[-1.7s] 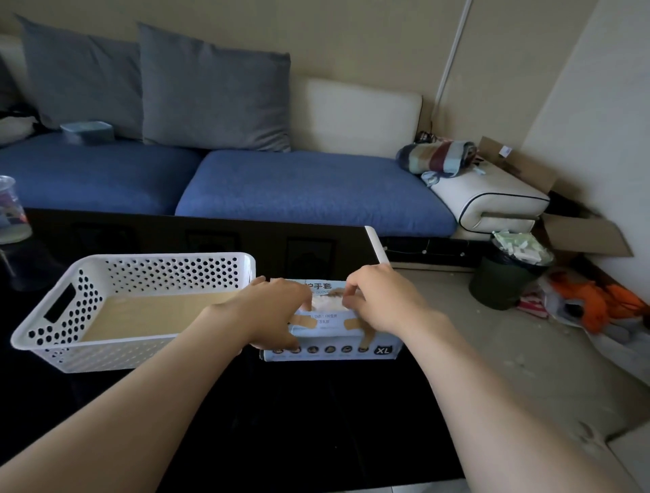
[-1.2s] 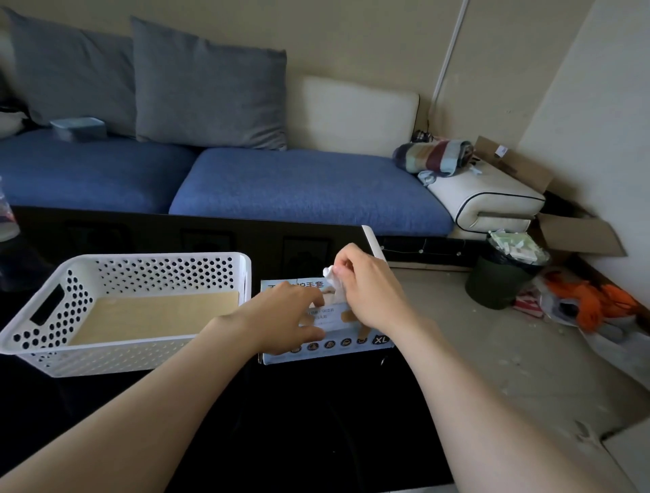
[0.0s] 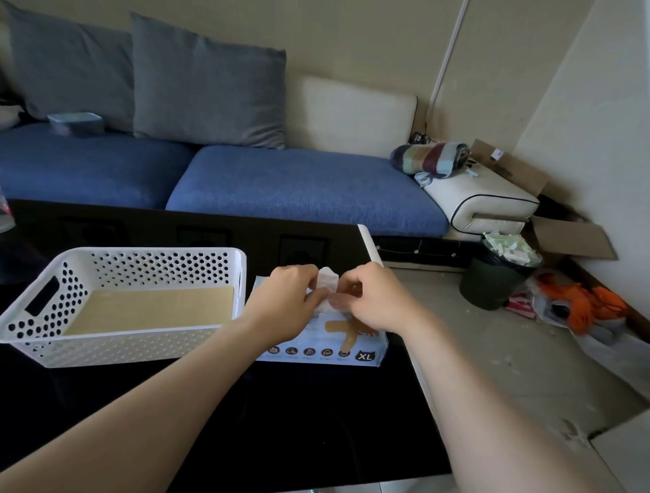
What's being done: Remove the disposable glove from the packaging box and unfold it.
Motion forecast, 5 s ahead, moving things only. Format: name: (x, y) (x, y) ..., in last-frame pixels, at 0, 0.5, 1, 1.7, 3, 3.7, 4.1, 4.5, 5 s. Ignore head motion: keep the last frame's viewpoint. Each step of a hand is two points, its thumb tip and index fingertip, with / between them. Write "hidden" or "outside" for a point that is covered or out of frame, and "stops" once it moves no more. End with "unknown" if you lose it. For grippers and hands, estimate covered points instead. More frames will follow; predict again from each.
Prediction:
white disposable glove: (327, 285) (319, 293) (321, 283) (310, 293) (325, 289) (317, 255) (297, 230) (209, 276) (122, 262)
left hand: (330, 287)/(316, 292) (341, 322)/(308, 289) (339, 321)/(310, 274) (323, 298)/(320, 277) (327, 299)/(326, 270) (337, 306)/(326, 297) (306, 248)/(297, 237) (215, 211)/(219, 261) (152, 204)/(167, 219)
right hand: (329, 296)/(334, 302) (321, 273)/(330, 278) (337, 253)/(337, 261) (319, 293)/(319, 293) (342, 276)/(331, 281) (358, 221)/(347, 206) (350, 232)/(341, 226) (262, 254)/(262, 267) (198, 243)/(205, 248)

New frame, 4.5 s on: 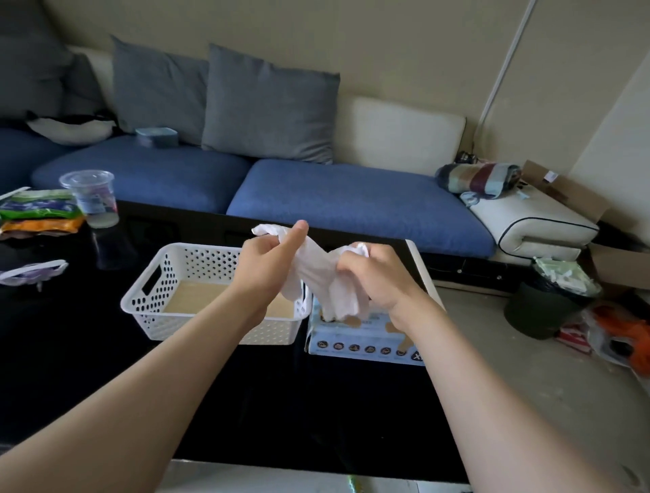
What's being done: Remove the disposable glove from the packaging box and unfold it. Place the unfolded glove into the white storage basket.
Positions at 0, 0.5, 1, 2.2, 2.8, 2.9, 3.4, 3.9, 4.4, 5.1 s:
white disposable glove: (320, 272) (246, 253) (235, 264) (208, 285) (220, 292) (218, 300) stops
white disposable glove: (382, 294) (382, 294) (382, 294) (382, 294) (382, 294) (382, 294) (367, 294) (368, 295) (372, 278) (334, 274)
left hand: (306, 220)/(299, 263) (255, 211)/(259, 225) (238, 242)/(237, 260) (220, 318)/(221, 290) (213, 320)/(231, 280) (227, 296)/(239, 276) (336, 289)/(331, 284) (357, 321)/(353, 306) (358, 326)/(356, 307) (315, 237)/(322, 255)
right hand: (338, 260)/(335, 271) (288, 246)/(288, 251) (268, 246)/(267, 252) (248, 319)/(246, 296) (254, 292)/(261, 289) (263, 272)/(266, 280) (377, 283)/(370, 269) (376, 280)/(375, 294) (388, 248)/(379, 253) (345, 256)/(334, 269)

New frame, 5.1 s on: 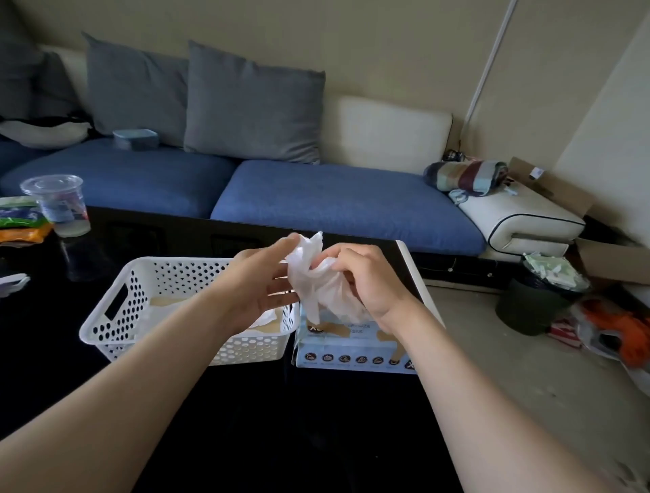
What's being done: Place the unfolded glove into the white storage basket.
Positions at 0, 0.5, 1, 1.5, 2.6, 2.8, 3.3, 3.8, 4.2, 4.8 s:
white disposable glove: (321, 282) (294, 298) (292, 300) (277, 310) (194, 312) (196, 313) (206, 310) (197, 315) stops
white disposable glove: hidden hidden hidden hidden (369, 299) (369, 299) (369, 299) (369, 299) (369, 299) (356, 294)
left hand: (299, 242)/(308, 261) (269, 234)/(294, 246) (270, 235)/(281, 247) (257, 249)/(263, 254) (159, 296)/(162, 260) (152, 305)/(167, 273) (196, 341)/(192, 309) (191, 340)/(203, 301) (209, 306)/(213, 297) (322, 307)/(324, 304)
right hand: (332, 262)/(321, 276) (301, 257)/(299, 266) (298, 243)/(285, 257) (296, 281)/(292, 285) (213, 291)/(229, 284) (233, 280)/(246, 273) (256, 317)/(252, 314) (245, 309)/(231, 304) (238, 298)/(235, 292) (359, 311)/(364, 279)

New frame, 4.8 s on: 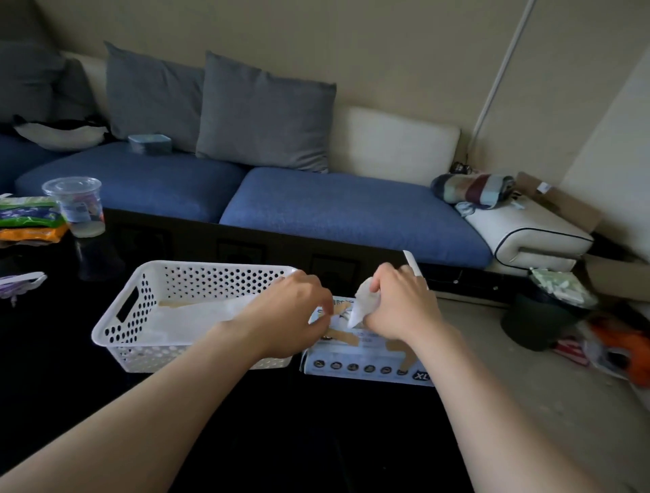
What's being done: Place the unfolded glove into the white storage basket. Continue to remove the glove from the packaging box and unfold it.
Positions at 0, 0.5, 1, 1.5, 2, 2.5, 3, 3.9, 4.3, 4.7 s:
white disposable glove: (364, 303) (358, 309) (361, 305) (368, 305) (368, 310) (369, 300) (366, 298) (372, 304) (381, 302) (372, 296)
left hand: (332, 314)/(333, 312) (337, 350)/(345, 330) (352, 342)/(343, 333) (354, 312)/(354, 301) (359, 291)/(362, 293) (357, 291)/(355, 293) (365, 301)/(367, 308) (382, 343)/(381, 298) (382, 342)/(380, 293) (387, 310)/(375, 294)
right hand: (367, 320)/(373, 288) (358, 305)/(372, 314) (363, 291)/(369, 294) (364, 332)/(369, 286) (357, 326)/(358, 296) (355, 333)/(364, 265) (359, 323)/(370, 309) (379, 290)/(391, 294) (386, 268)/(398, 276) (379, 275)/(380, 289)

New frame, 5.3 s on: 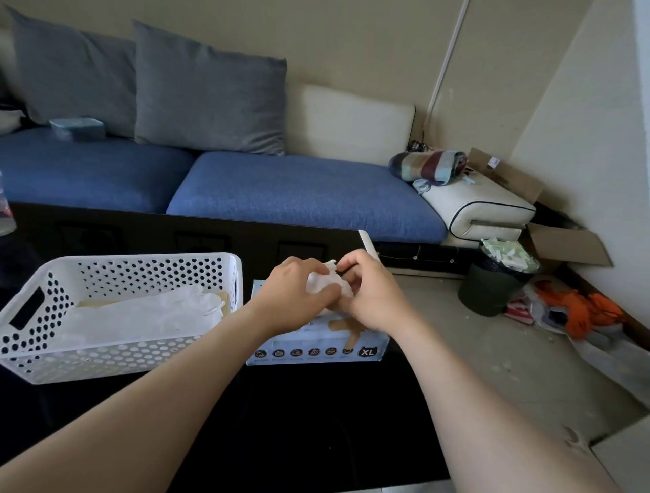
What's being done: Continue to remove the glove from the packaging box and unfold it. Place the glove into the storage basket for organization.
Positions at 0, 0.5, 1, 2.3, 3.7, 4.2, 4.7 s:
light blue glove box: (318, 325) (316, 329) (315, 329) (314, 334) (286, 332) stops
white disposable glove: (327, 282) (317, 289) (320, 289) (297, 278) (222, 280) (190, 256) (170, 288)
white disposable glove: hidden hidden hidden (327, 278) (286, 295) stops
left hand: (339, 288)/(331, 270) (308, 266)/(299, 277) (312, 277)/(316, 265) (279, 242)/(282, 248) (215, 242)/(201, 256) (152, 226)/(164, 239) (152, 233)/(160, 247)
right hand: (324, 300)/(336, 270) (319, 327)/(332, 283) (325, 301)/(317, 265) (323, 284)/(324, 263) (238, 241)/(262, 199) (198, 245)/(200, 243) (177, 263)/(159, 236)

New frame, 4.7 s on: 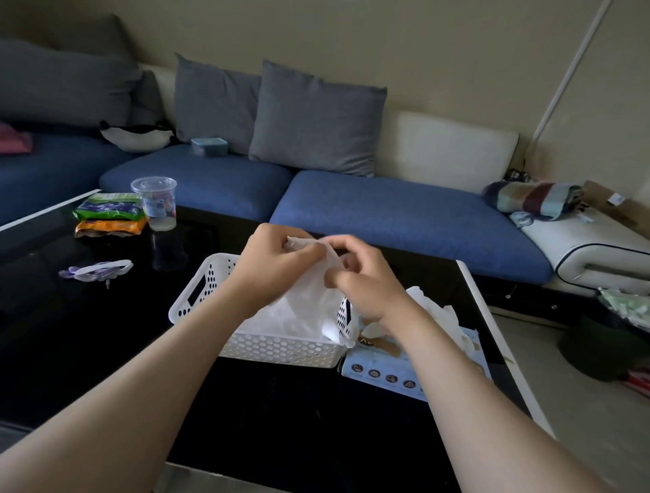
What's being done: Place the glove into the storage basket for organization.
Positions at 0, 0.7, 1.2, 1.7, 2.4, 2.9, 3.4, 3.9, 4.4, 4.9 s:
white disposable glove: (303, 295) (288, 305) (266, 316) (275, 318) (249, 312) stops
white disposable glove: (432, 319) (432, 319) (432, 319) (432, 319) (432, 319) (422, 325) (425, 316) (432, 276) (395, 292) (368, 293)
left hand: (315, 249)/(317, 261) (248, 273)/(245, 289) (218, 287)/(221, 283) (242, 331)/(239, 311) (343, 298)/(343, 303) (402, 350)/(391, 308) (407, 354)/(386, 304) (392, 302)/(391, 294) (372, 251)/(396, 271) (352, 254)/(363, 253)
right hand: (326, 276)/(315, 251) (316, 280)/(321, 290) (281, 290)/(292, 289) (318, 292)/(308, 289) (375, 278)/(375, 270) (429, 305)/(431, 318) (429, 286)/(428, 291) (454, 247)/(444, 257) (413, 294)/(391, 240) (386, 283)/(381, 268)

